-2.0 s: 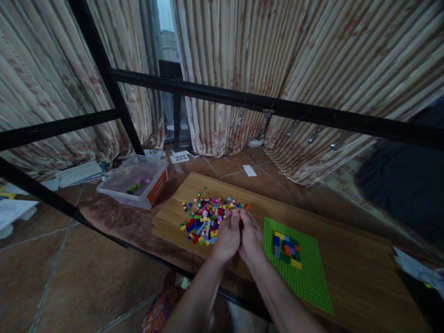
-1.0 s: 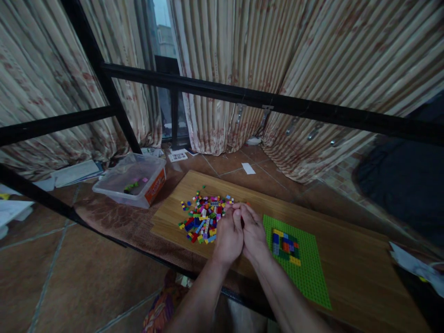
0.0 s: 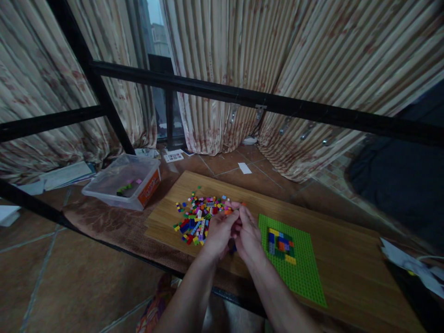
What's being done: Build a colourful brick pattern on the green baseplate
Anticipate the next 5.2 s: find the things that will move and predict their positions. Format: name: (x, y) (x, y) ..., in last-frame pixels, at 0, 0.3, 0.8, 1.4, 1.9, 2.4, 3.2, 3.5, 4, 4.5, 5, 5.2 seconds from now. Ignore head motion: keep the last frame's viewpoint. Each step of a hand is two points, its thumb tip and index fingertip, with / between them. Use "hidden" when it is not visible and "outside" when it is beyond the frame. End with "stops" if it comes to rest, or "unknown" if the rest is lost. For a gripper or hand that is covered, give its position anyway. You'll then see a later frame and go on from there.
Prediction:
flat blue brick: (236, 247) (236, 247) (236, 247) (236, 247) (236, 247) (236, 247) (236, 247) (236, 247) (236, 247) (236, 247) (237, 252) (261, 263)
handful of mixed bricks: (232, 222) (233, 227) (229, 227) (225, 241) (225, 241) (225, 241) (225, 241) hidden hidden hidden hidden hidden
left hand: (242, 212)/(241, 216) (238, 216)/(237, 218) (226, 217)/(227, 220) (213, 215)/(217, 211) (221, 214)/(223, 212) (230, 211)/(229, 214) (206, 211)/(211, 209) (167, 197)/(170, 196) (165, 196)/(166, 195) (174, 194)/(173, 194) (211, 200)/(211, 200) (218, 203)/(218, 202)
right hand: (241, 206)/(233, 204) (237, 209)/(230, 210) (237, 204)/(230, 205) (221, 213)/(214, 209) (221, 210)/(217, 208) (229, 212)/(227, 213) (226, 217)/(223, 216) (210, 229)/(206, 229) (179, 234)/(182, 229) (184, 229)/(185, 229) (241, 257)/(233, 251) (264, 269)/(257, 260)

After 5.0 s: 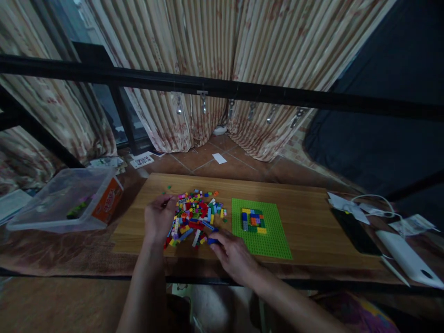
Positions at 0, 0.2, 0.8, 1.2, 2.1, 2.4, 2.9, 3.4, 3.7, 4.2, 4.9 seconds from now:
flat blue brick: (212, 240) (237, 243) (217, 238) (212, 238) (216, 234) stops
small purple brick: hidden hidden hidden hidden hidden hidden (204, 214) hidden hidden hidden (221, 276)
left hand: (176, 198)/(177, 199) (184, 199)/(186, 199) (171, 199)/(173, 200) (160, 201)/(163, 202) (161, 202)/(164, 202) (198, 210)/(200, 218) (205, 211)/(207, 216) (212, 233)/(218, 240) (218, 251)/(226, 253) (230, 272)/(242, 283) (221, 255)/(221, 280)
right hand: (214, 245)/(207, 241) (239, 248)/(232, 242) (221, 241)/(216, 239) (214, 243)/(209, 242) (208, 237)/(203, 233) (209, 222)/(207, 208) (205, 211)/(205, 213) (216, 233)/(214, 235) (224, 249)/(220, 252) (235, 275)/(228, 281) (223, 261)/(225, 276)

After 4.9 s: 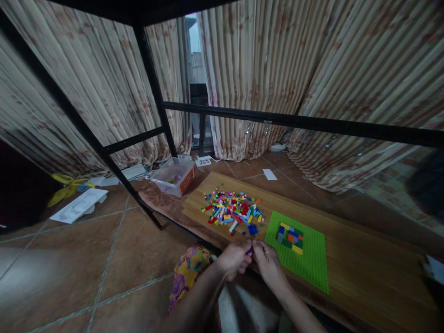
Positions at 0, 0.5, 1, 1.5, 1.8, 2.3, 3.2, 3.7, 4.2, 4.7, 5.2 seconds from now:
small green brick: hidden hidden hidden hidden hidden hidden hidden (264, 225) (312, 233) hidden hidden
left hand: (254, 235)/(249, 254) (232, 210)/(232, 219) (234, 210)/(229, 213) (232, 212)/(227, 212) (223, 206)/(223, 210) (217, 201)/(218, 204) (218, 199)/(217, 203) (240, 202)/(238, 207) (276, 235)/(276, 236) (278, 238)/(281, 229) (280, 240)/(287, 228)
right hand: (254, 240)/(252, 255) (247, 209)/(248, 216) (247, 213)/(250, 217) (250, 214)/(251, 216) (250, 212)/(250, 214) (235, 207)/(231, 205) (229, 207)/(226, 208) (267, 227)/(260, 221) (310, 237)/(308, 229) (288, 232)/(285, 225) (291, 232)/(285, 226)

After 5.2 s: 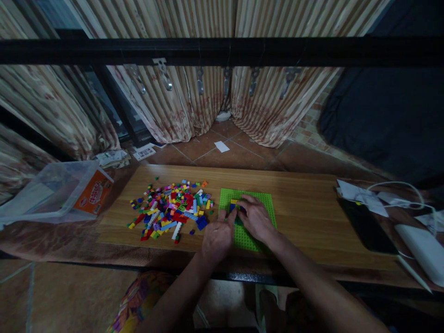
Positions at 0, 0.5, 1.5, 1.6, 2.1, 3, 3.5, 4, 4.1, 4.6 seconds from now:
left hand: (231, 225)/(236, 208) (233, 227)/(236, 210) (234, 226)/(236, 212) (234, 226)/(237, 212) (235, 225)/(236, 211) (239, 227)/(236, 210) (219, 213)/(218, 203) (178, 204)/(185, 202) (184, 209)/(193, 205) (197, 228)/(207, 224)

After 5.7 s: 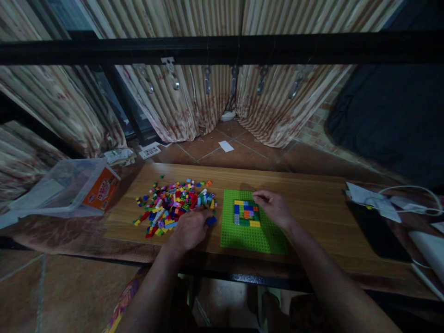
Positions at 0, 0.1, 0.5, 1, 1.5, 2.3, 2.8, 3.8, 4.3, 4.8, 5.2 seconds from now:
small orange brick: (209, 184) (209, 184) (209, 184) (209, 184) (209, 184) (209, 184) (209, 184) (209, 184) (207, 186) (240, 191) (264, 209)
left hand: (205, 224)/(212, 222) (207, 224)/(212, 223) (202, 209)/(206, 204) (217, 211)/(222, 214) (228, 216)/(233, 216) (210, 212)/(218, 209) (209, 212)/(217, 210) (220, 217)/(220, 224) (228, 219)/(228, 224) (207, 202)/(211, 211) (226, 212)/(229, 217)
right hand: (255, 197)/(251, 198) (253, 199)/(249, 200) (250, 201)/(246, 202) (251, 201)/(249, 200) (202, 182)/(199, 184) (173, 195)/(174, 197) (166, 194)/(163, 196) (210, 185)/(208, 182) (209, 189)/(207, 189) (240, 194)/(239, 191) (265, 208)/(263, 206)

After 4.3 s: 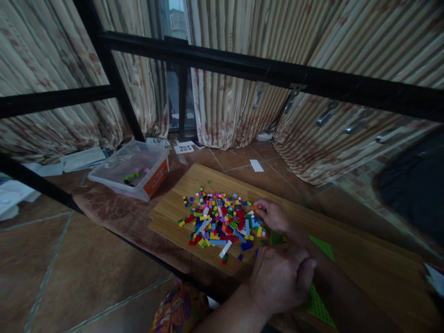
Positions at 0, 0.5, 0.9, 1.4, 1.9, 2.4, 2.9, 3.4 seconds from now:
small orange brick: (256, 206) (314, 232) (337, 263) hidden hidden hidden hidden hidden
left hand: (314, 266)/(308, 271) (287, 236)/(286, 246) (295, 251)/(294, 257) (335, 299)/(330, 298) (338, 308)/(335, 305) (341, 313)/(337, 309) (327, 298)/(327, 296) (277, 236)/(270, 225)
right hand: (258, 211)/(254, 209) (316, 237)/(309, 230) (341, 264)/(332, 258) (310, 257)/(302, 248) (258, 240)/(253, 229) (240, 214)/(236, 212) (235, 212)/(233, 218) (279, 235)/(274, 241)

